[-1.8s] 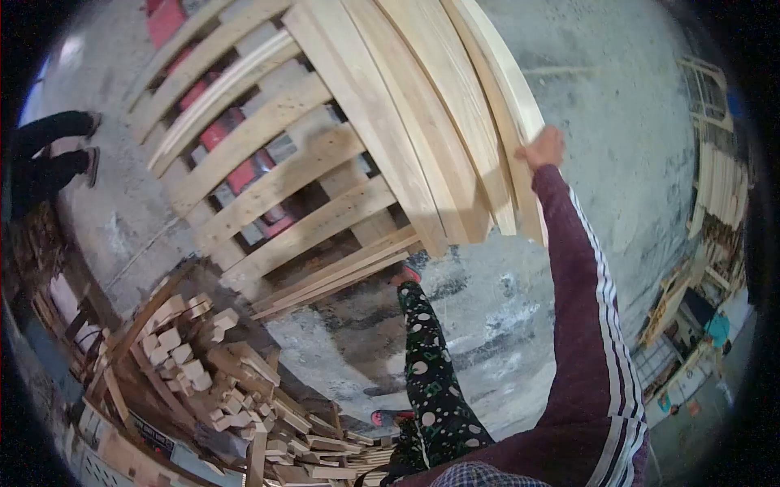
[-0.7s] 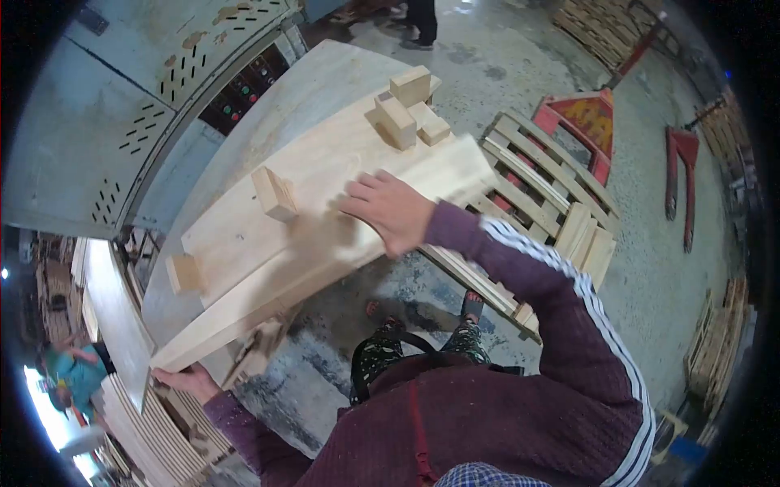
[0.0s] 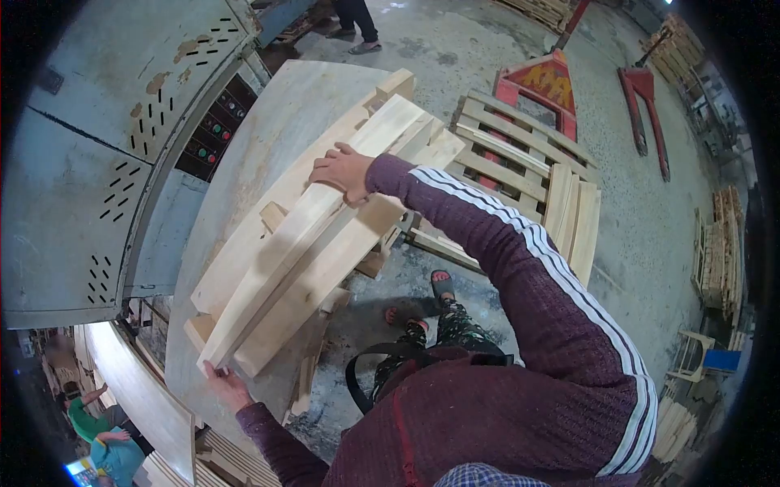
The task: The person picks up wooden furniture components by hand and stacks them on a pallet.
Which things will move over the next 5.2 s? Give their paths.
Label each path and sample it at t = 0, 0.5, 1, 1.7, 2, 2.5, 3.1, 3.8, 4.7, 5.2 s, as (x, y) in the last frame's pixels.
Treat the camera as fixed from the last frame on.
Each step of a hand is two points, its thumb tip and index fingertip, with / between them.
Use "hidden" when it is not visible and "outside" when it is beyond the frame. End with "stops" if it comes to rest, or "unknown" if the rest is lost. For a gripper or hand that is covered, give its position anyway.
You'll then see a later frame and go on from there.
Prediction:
curved wooden beam: (302, 229) (302, 222) (277, 152) (272, 109) (270, 83) stops
wooden jig board with blocks: (312, 239) (313, 234) (290, 169) (279, 119) (278, 102) stops
left hand: (204, 365)/(207, 357) (198, 350)/(203, 343) (204, 288)/(210, 284) (198, 189)/(205, 200) (223, 346)/(200, 363) (236, 438)/(226, 449) (229, 438)/(221, 451) (229, 437)/(220, 450) (228, 438)/(219, 450) (199, 433)/(186, 450)
right hand: (362, 200)/(315, 185) (344, 200)/(382, 160) (297, 101)/(343, 76) (320, 48)/(318, 51) (319, 158)/(324, 122) (323, 300)/(288, 243) (334, 300)/(289, 243) (332, 298)/(290, 238) (334, 293)/(288, 240) (337, 284)/(287, 240)

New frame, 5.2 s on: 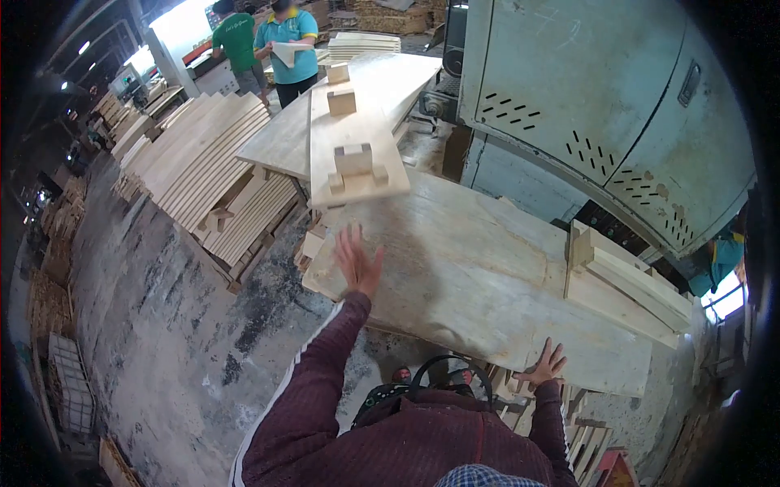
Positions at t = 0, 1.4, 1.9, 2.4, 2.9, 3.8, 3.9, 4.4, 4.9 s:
curved wooden beam: hidden outside outside outside outside (556, 353) (555, 348) (555, 342) (532, 329)
wooden jig board with blocks: (347, 128) (602, 336) (583, 309) (562, 282) (503, 314) (503, 314) (503, 314) (503, 314) (494, 322)
left hand: (381, 247)/(357, 226) (603, 411)/(606, 392) (605, 378)/(608, 360) (610, 367)/(624, 352) outside (326, 208)/(327, 212) (332, 200)/(345, 206) (397, 215)/(401, 213) (387, 243)/(402, 225)
right hand: (514, 379)/(552, 339) outside outside outside outside (539, 385)/(570, 340) (538, 380)/(568, 333) (546, 373)/(569, 328) (541, 369)/(563, 320)

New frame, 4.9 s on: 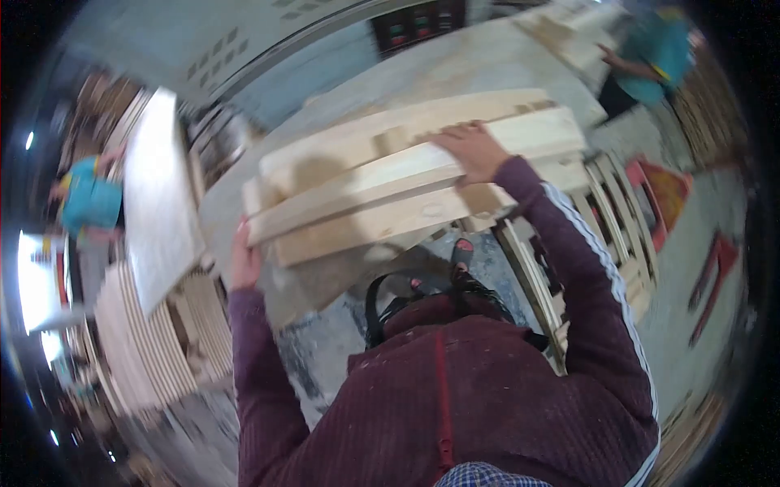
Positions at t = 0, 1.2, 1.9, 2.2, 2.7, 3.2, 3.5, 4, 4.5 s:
curved wooden beam: (408, 173) (465, 68) (487, 38) stops
wooden jig board with blocks: (408, 180) (451, 101) (481, 51) stops
left hand: (253, 239)/(247, 217) (327, 132)/(324, 131) (392, 63)/(385, 67) (332, 159)/(303, 162) (280, 273)/(257, 276) stops
right hand: (461, 190)/(430, 137) (517, 54)/(534, 61) (545, 26)/(534, 28) (525, 90)/(548, 74) (469, 159)/(482, 137) unknown

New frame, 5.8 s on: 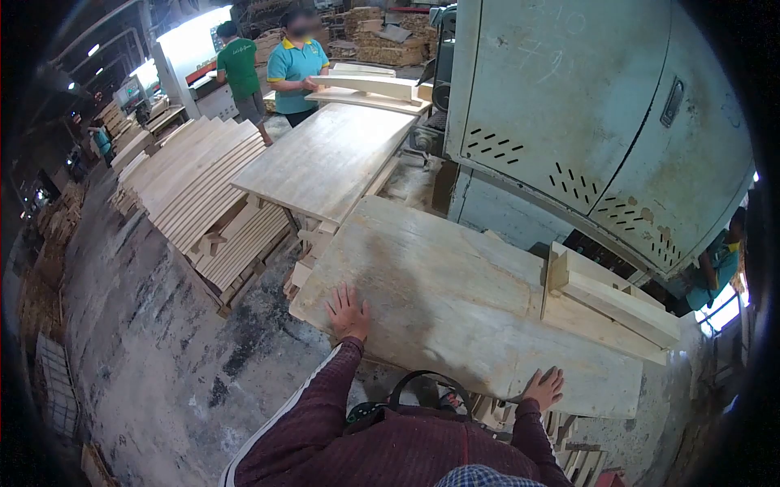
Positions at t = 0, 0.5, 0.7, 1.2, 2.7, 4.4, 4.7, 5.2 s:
wooden jig board with blocks: (368, 100) (368, 100) (368, 100) (368, 100) (457, 263) hidden (549, 364) (509, 372)

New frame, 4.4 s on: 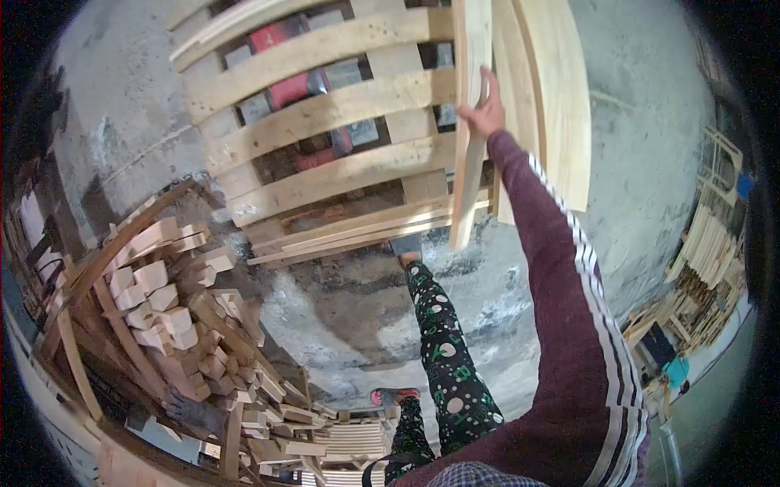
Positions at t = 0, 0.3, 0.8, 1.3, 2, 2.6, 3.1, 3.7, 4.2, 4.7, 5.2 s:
curved wooden beam: (473, 110) (394, 300) hidden hidden outside outside outside outside outside outside outside
wooden jig board with blocks: hidden (185, 471) (207, 426) (207, 426) (207, 426) (207, 426) (207, 426) (207, 426) (207, 426) (208, 442) (204, 450)
left hand: (150, 485)/outside outside outside outside outside outside stops
right hand: (458, 101)/(485, 62) (409, 259)/(454, 182) unknown

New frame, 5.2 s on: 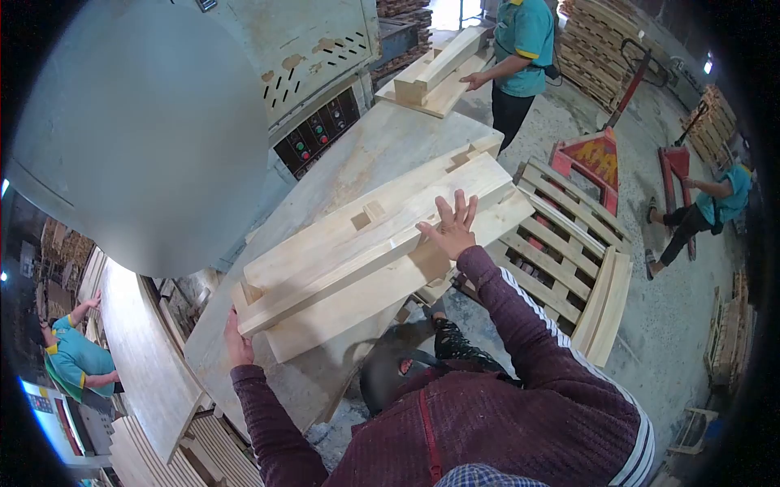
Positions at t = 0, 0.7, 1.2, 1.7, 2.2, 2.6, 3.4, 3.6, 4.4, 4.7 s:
curved wooden beam: (378, 243) (370, 152) (371, 117) (359, 122) stops
wooden jig board with blocks: (381, 253) (373, 177) (376, 142) (371, 137) stops
left hand: (230, 312)/(239, 303) (257, 233)/(263, 232) (289, 174)/(294, 183) (293, 269)/(264, 264) (255, 409)/(239, 417) stops
right hand: (419, 232)/(439, 199) (401, 134)/(411, 115) (405, 95)/(409, 82) (401, 177)/(399, 148) (365, 267)/(362, 244) (367, 264)/(366, 244) (371, 259)/(371, 242) stops

